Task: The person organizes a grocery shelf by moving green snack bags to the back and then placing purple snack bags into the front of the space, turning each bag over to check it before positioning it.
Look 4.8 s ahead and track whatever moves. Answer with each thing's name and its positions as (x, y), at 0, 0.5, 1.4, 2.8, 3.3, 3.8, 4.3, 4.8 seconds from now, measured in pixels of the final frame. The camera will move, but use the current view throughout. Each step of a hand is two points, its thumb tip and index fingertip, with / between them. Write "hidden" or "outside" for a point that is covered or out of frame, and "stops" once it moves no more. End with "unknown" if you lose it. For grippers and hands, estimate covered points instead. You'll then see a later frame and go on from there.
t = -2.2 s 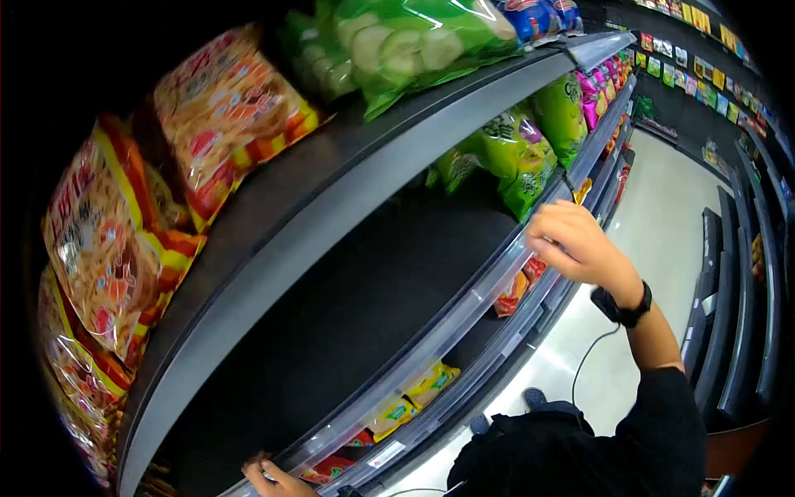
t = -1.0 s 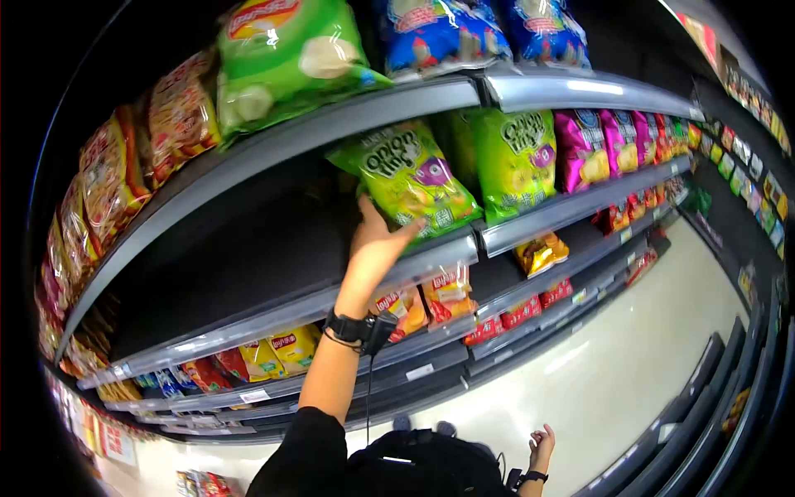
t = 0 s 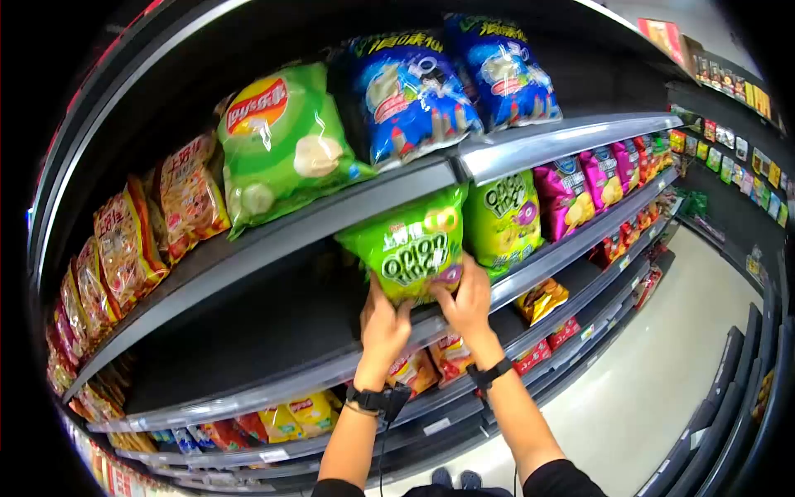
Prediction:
green onion rings bag: (411, 248) (428, 385) outside (146, 420) (125, 403) (111, 377) (124, 362) (131, 348)
left hand: (406, 302)/(374, 268) (413, 394)/(395, 363) outside (124, 434)/(112, 412) (123, 415)/(108, 396) (113, 398)/(108, 389) (126, 374)/(129, 371) (133, 362)/(136, 356)
right hand: (432, 287)/(455, 249) (431, 403)/(457, 344) outside/(242, 493) (186, 458)/(188, 436) (156, 435)/(155, 410) (130, 386)/(129, 363) (126, 350)/(132, 351) (142, 339)/(145, 341)

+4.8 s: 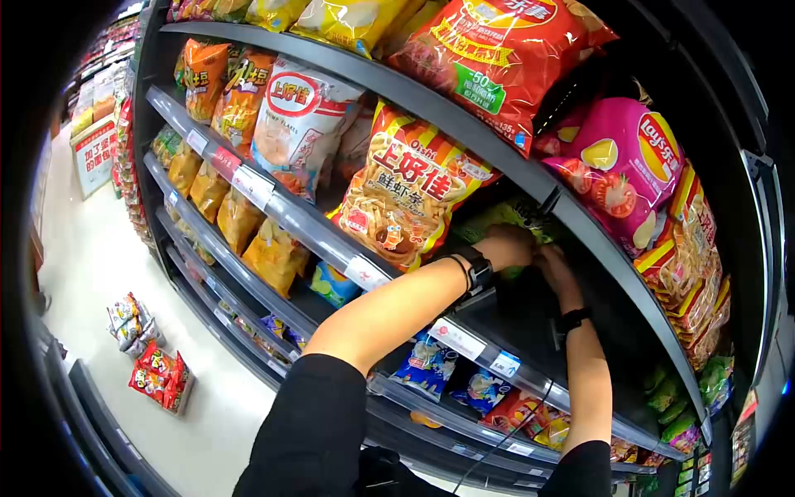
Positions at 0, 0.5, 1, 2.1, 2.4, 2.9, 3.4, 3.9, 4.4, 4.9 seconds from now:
green onion rings bag: (512, 224) (523, 237) (506, 206) (498, 226) stops
left hand: (526, 257)/(522, 250) (532, 283)/(532, 273) (511, 240)/(510, 226) (555, 306)/(545, 294) (544, 458)/(543, 442) (549, 482)/(545, 486) outside (644, 475)/(645, 476) (660, 403)/(662, 389) (672, 414)/(664, 398)
right hand: (540, 247)/(532, 247) (550, 251)/(540, 251) (542, 231)/(533, 217) (526, 284)/(521, 265) (579, 389)/(582, 369) outside outside (633, 494)/(634, 492) (675, 415)/(677, 404) (669, 416)/(670, 406)

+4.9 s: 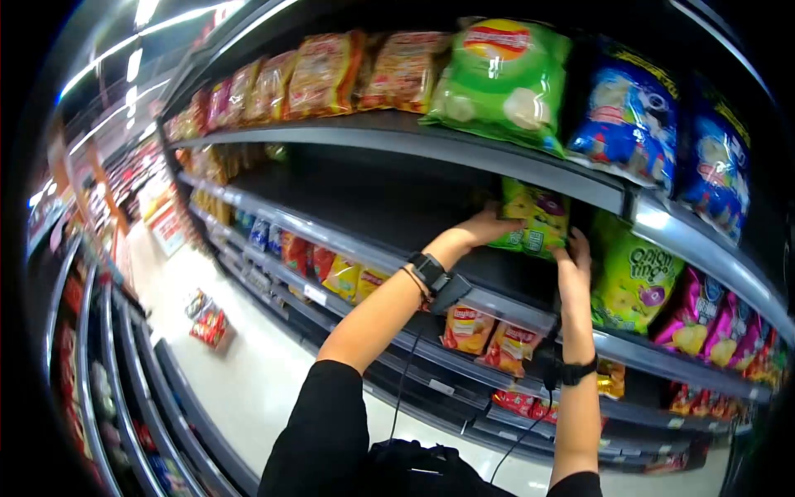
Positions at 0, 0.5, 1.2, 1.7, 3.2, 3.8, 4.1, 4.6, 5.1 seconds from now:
green onion rings bag: (534, 217) (507, 219) (396, 173) (306, 162) (267, 149) (273, 141) (271, 150) (272, 146) (280, 149)
left hand: (529, 227)/(511, 208) (465, 220)/(486, 218) (348, 209)/(367, 193) (274, 184)/(282, 164) (256, 150)/(258, 139) (256, 150)/(257, 141) (252, 171)/(259, 162) (253, 176)/(259, 169) (247, 179)/(254, 173)
right hand: (555, 245)/(567, 229) (478, 257)/(517, 238) (329, 221)/(344, 198) (266, 199)/(282, 178) (250, 158)/(243, 140) (267, 157)/(259, 140) (267, 158)/(260, 139) (265, 159)/(258, 151) (266, 161)/(264, 154)

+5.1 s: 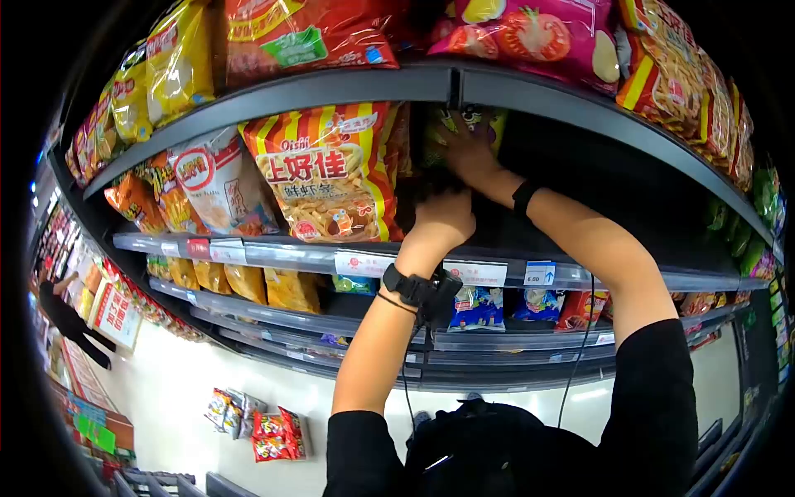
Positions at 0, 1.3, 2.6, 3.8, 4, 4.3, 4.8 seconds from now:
green onion rings bag: hidden (717, 216) (717, 216) (716, 225) (720, 225) (733, 235) (723, 229)
left hand: (466, 210)/(461, 193) (659, 374)/(649, 375) (752, 287)/(755, 278) (729, 219)/(724, 204) (731, 216)/(727, 202) (741, 238)/(731, 217) (727, 258)/(727, 233)
right hand: (448, 157)/(430, 142) (668, 414)/(672, 428) (756, 296)/(756, 298) (736, 217)/(730, 207) (739, 218)/(733, 209) (748, 249)/(744, 234) (728, 270)/(730, 251)

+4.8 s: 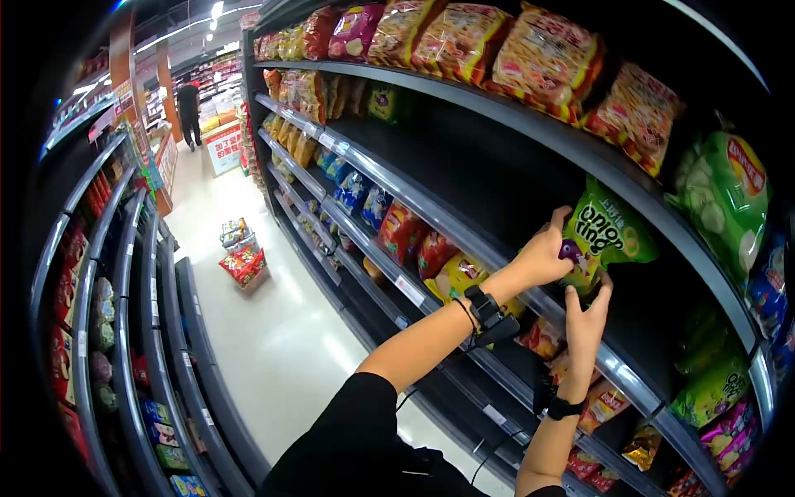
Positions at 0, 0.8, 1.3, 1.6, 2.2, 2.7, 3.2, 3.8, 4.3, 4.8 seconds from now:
green onion rings bag: (600, 235) (418, 128) (385, 113) (377, 107) (366, 109) (372, 111) (381, 107) (372, 105) stops
left hand: (568, 258)/(567, 208) (380, 142)/(385, 112) (356, 119)/(364, 90) (350, 108)/(353, 82) (329, 113)/(335, 90) (338, 114)/(347, 88) (353, 107)/(354, 83) (344, 99)/(344, 81) (333, 218)/(337, 219) (411, 325)/(415, 323)
right hand: (573, 288)/(599, 269) (382, 165)/(397, 140) (348, 134)/(368, 118) (343, 120)/(364, 108) (336, 106)/(357, 104) (346, 102)/(360, 107) (357, 106)/(374, 98) (345, 121)/(368, 106) (333, 184)/(353, 177) (382, 318)/(406, 312)

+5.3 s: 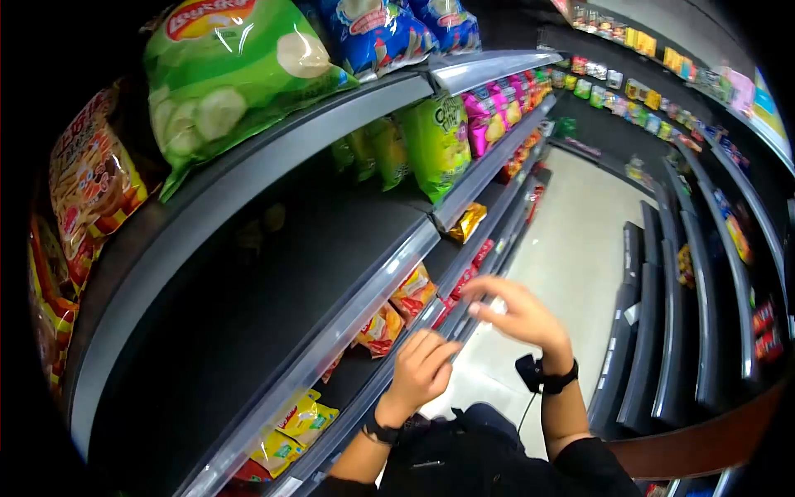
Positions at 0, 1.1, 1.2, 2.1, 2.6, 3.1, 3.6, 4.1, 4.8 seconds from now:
green onion rings bag: (439, 143) (455, 131) (456, 136) (213, 478) outside hidden hidden hidden hidden
left hand: (445, 359)/(456, 345) (471, 170)/(429, 147) (478, 182)/(434, 159) outside outside unknown
right hand: (473, 313)/(467, 295) (476, 145)/(474, 130) (481, 149)/(476, 136) (282, 486)/(257, 468) outside unknown

